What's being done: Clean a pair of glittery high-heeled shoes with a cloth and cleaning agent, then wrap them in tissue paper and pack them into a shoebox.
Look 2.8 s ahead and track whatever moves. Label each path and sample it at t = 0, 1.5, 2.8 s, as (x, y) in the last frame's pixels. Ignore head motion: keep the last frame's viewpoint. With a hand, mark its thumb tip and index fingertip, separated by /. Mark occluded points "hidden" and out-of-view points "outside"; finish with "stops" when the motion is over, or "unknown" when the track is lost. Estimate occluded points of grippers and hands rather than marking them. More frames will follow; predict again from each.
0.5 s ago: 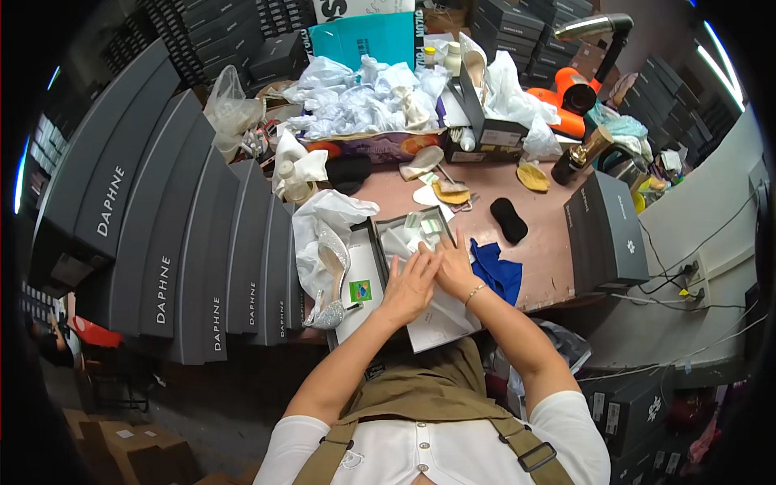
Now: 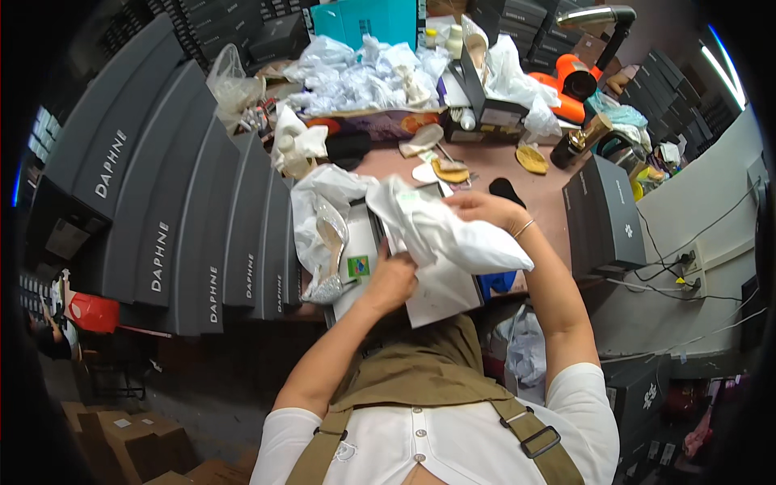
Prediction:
white shoe wrapping bag: (449, 233) (337, 252) (421, 267)
left hand: (412, 275)/(414, 267) (310, 332)/(339, 302) (445, 314)/(453, 275)
right hand: (455, 217)/(439, 203) (370, 300)/(376, 301) (508, 289)/(514, 281)

